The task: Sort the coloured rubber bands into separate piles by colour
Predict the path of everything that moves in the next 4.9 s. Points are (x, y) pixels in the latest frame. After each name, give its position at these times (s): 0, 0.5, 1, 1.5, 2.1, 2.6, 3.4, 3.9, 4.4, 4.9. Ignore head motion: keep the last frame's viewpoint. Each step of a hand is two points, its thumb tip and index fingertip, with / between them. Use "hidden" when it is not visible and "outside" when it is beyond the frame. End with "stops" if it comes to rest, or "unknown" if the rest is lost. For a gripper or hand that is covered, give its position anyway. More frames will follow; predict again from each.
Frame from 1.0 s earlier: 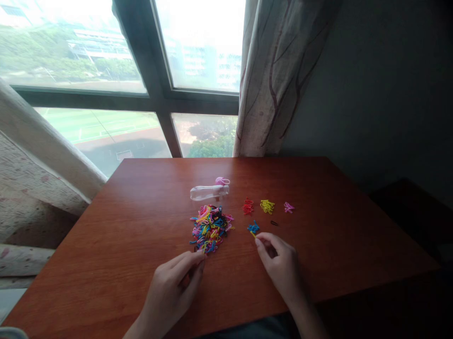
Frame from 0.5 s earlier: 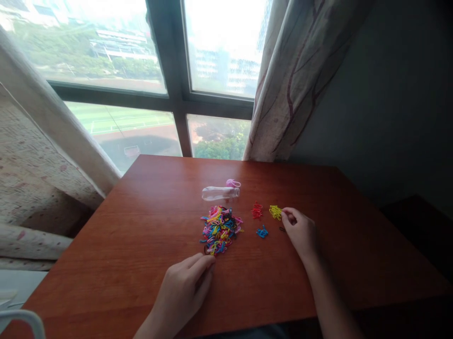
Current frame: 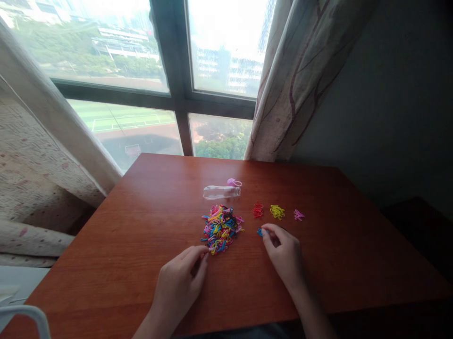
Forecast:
blue rubber band: hidden hidden hidden (230, 246) (235, 249) (266, 229) hidden hidden hidden hidden
blue rubber band: hidden hidden (222, 265) (222, 265) (222, 265) (222, 265) (222, 265) (222, 266) (229, 250) (232, 252)
left hand: (204, 257)/(210, 255) (210, 255)/(212, 255) (210, 257)/(215, 254) (223, 253)/(226, 253) (225, 250)/(230, 249) (260, 231)/(261, 234) (203, 256)/(208, 255) (204, 259)/(208, 258) stops
right hand: (266, 231)/(261, 231) (247, 249)/(241, 250) (245, 251)/(239, 252) (245, 250)/(238, 252) (246, 255)/(239, 256) (249, 262)/(244, 268) (244, 263)/(239, 266) (230, 268)/(226, 272) (238, 252)/(234, 258) (240, 253)/(237, 258)

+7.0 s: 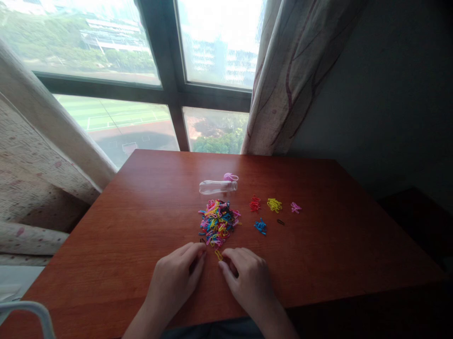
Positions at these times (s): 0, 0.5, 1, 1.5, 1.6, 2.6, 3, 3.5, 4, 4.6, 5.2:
yellow rubber band: (219, 254) (226, 249) (276, 206) hidden hidden hidden hidden hidden hidden hidden hidden
black rubber band: hidden hidden hidden hidden hidden (224, 243) (277, 221) stops
left hand: (202, 255)/(206, 253) (201, 254)/(206, 251) (201, 254)/(206, 253) (201, 254)/(206, 253) (201, 254)/(206, 253) (219, 249)/(223, 250) (278, 219)/(275, 213) (260, 218)/(264, 221) (207, 238)/(212, 229) (209, 244)/(213, 242) (207, 244)/(211, 240)
right hand: (225, 262)/(223, 262) (234, 255)/(231, 260) (280, 208)/(279, 210) (278, 209)/(277, 209) (278, 210)/(276, 210) (242, 261)/(237, 264) (242, 264)/(235, 266) (240, 262)/(234, 264) (238, 247)/(232, 248) (237, 243)/(230, 243) (237, 243)/(230, 244)

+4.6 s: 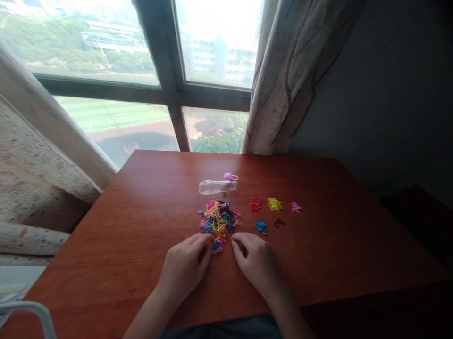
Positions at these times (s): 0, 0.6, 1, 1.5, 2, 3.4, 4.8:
blue rubber band: hidden hidden hidden (214, 242) (236, 233) hidden hidden
pink rubber band: hidden hidden hidden hidden hidden (218, 250) (251, 228)
left hand: (209, 244)/(213, 242) (207, 244)/(211, 241) (207, 245)/(212, 235) (206, 247)/(211, 245) (227, 236)/(230, 236) (200, 250)/(206, 246) (201, 251)/(208, 247)
right hand: (237, 243)/(230, 244) (237, 243)/(231, 245) (237, 243)/(231, 244) (237, 242)/(231, 244) (236, 247)/(232, 251) (225, 251)/(220, 246) (256, 232)/(254, 234)

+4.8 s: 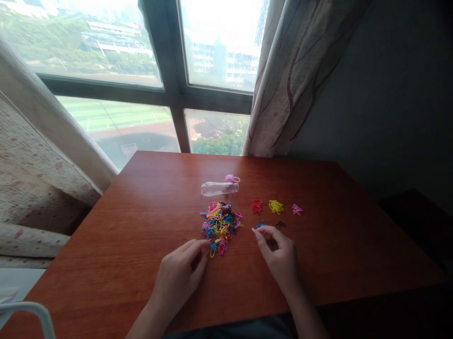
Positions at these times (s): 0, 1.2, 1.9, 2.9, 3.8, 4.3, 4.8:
yellow rubber band: (212, 252) (212, 252) (213, 253) (272, 220) hidden hidden hidden
blue rubber band: hidden hidden hidden hidden (209, 250) (210, 250) (263, 227)
left hand: (204, 252)/(210, 249) (205, 251)/(211, 247) (205, 252)/(212, 246) (206, 252)/(211, 246) (207, 257)/(207, 252) (205, 258)/(207, 259) (255, 234)/(255, 239)
right hand: (258, 234)/(256, 235) (260, 246)/(255, 247) (221, 257)/(216, 262) (276, 225)/(276, 226) (258, 242)/(254, 244) (254, 253)/(248, 254) (246, 265)/(242, 272)

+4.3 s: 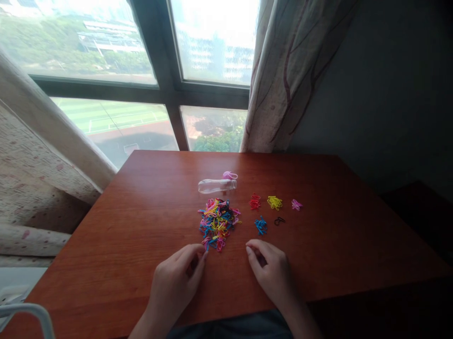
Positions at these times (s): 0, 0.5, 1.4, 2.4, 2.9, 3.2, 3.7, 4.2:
blue rubber band: (207, 248) (261, 223) hidden hidden hidden hidden hidden hidden
left hand: (202, 256)/(204, 256) (252, 231)/(253, 235) (218, 237)/(223, 237) (209, 251)/(214, 250) stops
right hand: (251, 250)/(245, 250) (244, 262)/(240, 268) (244, 258)/(238, 261) (235, 253)/(230, 256) (227, 246)/(227, 248) (229, 244)/(227, 244) (227, 244)/(225, 245) (232, 246)/(228, 249)

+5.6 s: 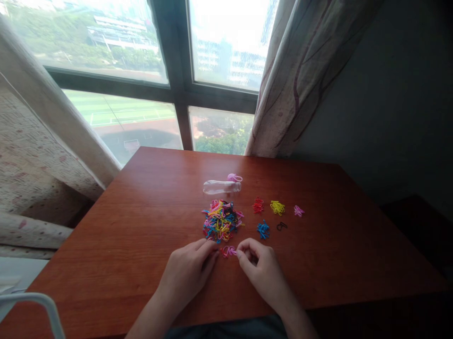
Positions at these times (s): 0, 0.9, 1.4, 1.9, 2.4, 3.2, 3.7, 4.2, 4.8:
pink rubber band: (234, 251) (302, 214) hidden hidden hidden hidden hidden hidden hidden
yellow rubber band: hidden (239, 253) (239, 253) (239, 253) (230, 252) (235, 252) (232, 253) (228, 251) (228, 251)
blue rubber band: hidden hidden (215, 244) (216, 244) (219, 247) (263, 224) hidden hidden hidden
left hand: (214, 253)/(215, 255) (212, 251)/(213, 255) (209, 249)/(212, 251) (210, 247)/(211, 249) (217, 248)/(219, 248) (255, 226)/(259, 228) (211, 245)/(215, 244) (208, 250)/(211, 246) (208, 250)/(211, 247)
right hand: (238, 252)/(238, 259) (305, 215)/(304, 217) (279, 236)/(275, 231) (251, 254)/(243, 253) (237, 254)/(230, 256) (245, 263)/(237, 267) (244, 259)/(240, 264) (238, 249)/(234, 255) (236, 252)/(231, 253)

